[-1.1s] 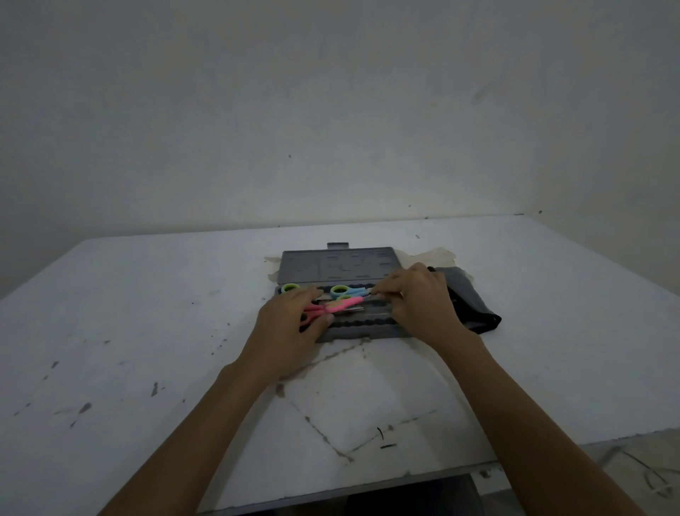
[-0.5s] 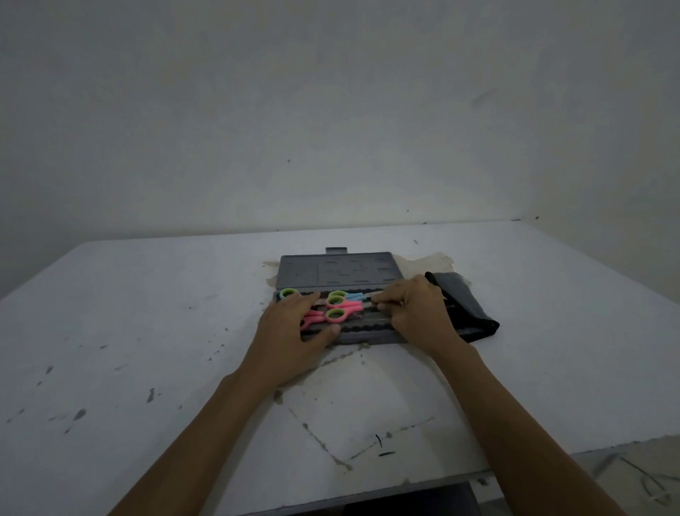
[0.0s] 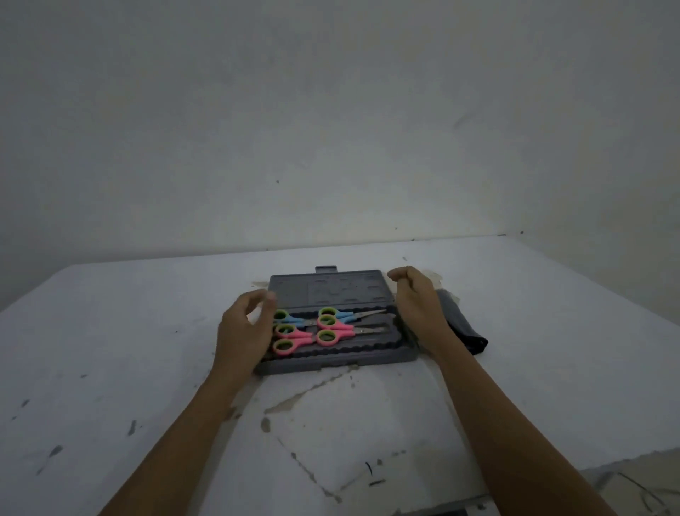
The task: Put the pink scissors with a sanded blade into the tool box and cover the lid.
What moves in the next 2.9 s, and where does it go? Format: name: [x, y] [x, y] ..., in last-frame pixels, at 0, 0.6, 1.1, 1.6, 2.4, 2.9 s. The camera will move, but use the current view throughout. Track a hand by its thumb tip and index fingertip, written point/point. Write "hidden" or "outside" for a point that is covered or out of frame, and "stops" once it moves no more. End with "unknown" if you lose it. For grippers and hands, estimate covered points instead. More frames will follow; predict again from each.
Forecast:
gray plastic tool box: [333, 320] [328, 321] [325, 319] [324, 336] [322, 350] [320, 337]
left hand: [271, 294]/[267, 292] [255, 314]/[258, 299] [257, 278]/[250, 259] [264, 294]/[273, 284] [272, 377]/[280, 368] [272, 363]/[276, 363]
right hand: [403, 275]/[391, 277] [391, 306]/[399, 286] [393, 299]/[391, 276] [376, 294]/[378, 263] [336, 379]/[337, 324] [334, 363]/[333, 314]

